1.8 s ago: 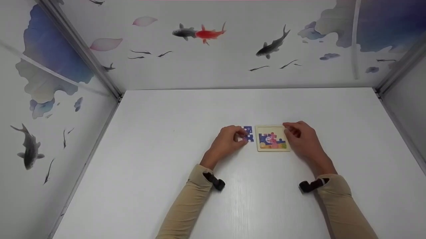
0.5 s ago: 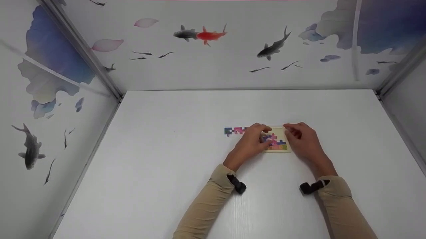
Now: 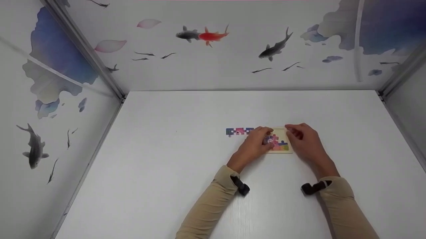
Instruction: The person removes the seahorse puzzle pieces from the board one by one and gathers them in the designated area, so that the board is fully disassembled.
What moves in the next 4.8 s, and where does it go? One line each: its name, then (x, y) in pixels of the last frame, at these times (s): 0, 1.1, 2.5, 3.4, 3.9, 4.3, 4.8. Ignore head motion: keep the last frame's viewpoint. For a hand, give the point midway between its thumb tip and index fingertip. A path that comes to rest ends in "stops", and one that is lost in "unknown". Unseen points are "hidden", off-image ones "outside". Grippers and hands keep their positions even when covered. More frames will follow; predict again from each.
pink seahorse body puzzle piece: (274, 140) (275, 141) (250, 132) (241, 140) stops
left hand: (275, 138) (278, 141) (252, 132) (242, 143) stops

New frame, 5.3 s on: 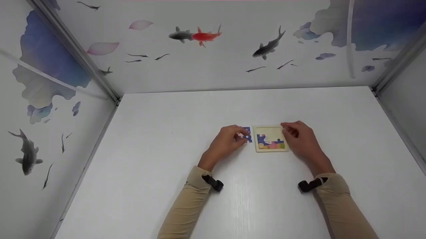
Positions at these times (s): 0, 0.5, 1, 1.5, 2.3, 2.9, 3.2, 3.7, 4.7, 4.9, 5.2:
blue and white puzzle piece: (261, 139) (261, 139) (261, 139) (262, 138) (261, 137) (254, 133) (246, 131) (230, 131) (226, 139) stops
left hand: (250, 139) (264, 138) (264, 138) (265, 138) (265, 138) (257, 133) (249, 132) (239, 131) (228, 140) stops

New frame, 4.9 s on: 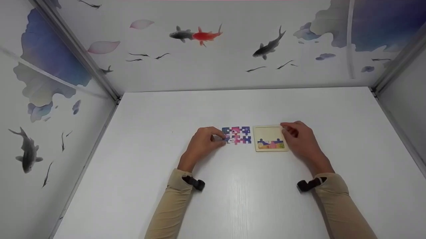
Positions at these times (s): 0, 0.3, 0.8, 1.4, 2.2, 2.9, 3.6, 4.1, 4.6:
left hand: (228, 141) (228, 142) (228, 141) (228, 142) (228, 141) (252, 139) (280, 145) stops

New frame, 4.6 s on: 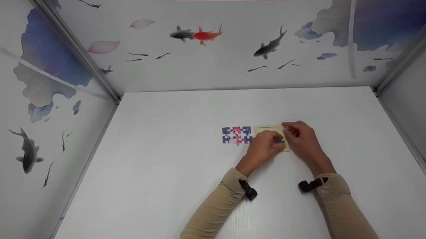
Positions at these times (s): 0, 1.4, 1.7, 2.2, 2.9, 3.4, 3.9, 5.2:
green and blue corner puzzle piece: (282, 144) (281, 144) (281, 144) (271, 137) (247, 144) (247, 149) (248, 148) hidden
left hand: (283, 143) (283, 143) (283, 143) (274, 138) (248, 145) (249, 151) (251, 150) (274, 144)

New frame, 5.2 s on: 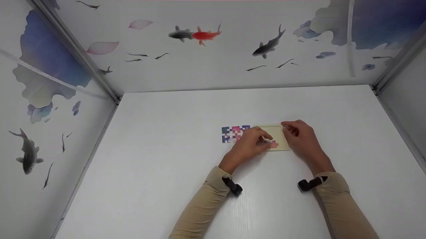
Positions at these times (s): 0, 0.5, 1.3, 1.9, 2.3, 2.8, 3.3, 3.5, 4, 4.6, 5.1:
pink and blue edge puzzle piece: (272, 145) (273, 144) (274, 144) (274, 145) (267, 143) (252, 142) (240, 144) (239, 146) stops
left hand: (273, 143) (278, 143) (280, 144) (279, 145) (272, 143) (256, 144) (244, 146) (243, 148) (240, 146) (243, 150) (241, 149)

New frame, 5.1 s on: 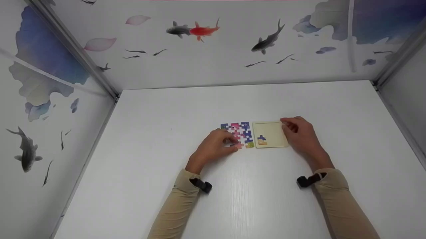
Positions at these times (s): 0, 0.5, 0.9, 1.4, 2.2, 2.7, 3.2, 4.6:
orange and blue corner puzzle piece: (262, 141) (262, 141) (262, 141) (262, 141) (263, 140) (262, 140) (253, 139) (226, 145)
left hand: (240, 146) (246, 141) (264, 141) (266, 142) (268, 141) (267, 142) (258, 139) (229, 145)

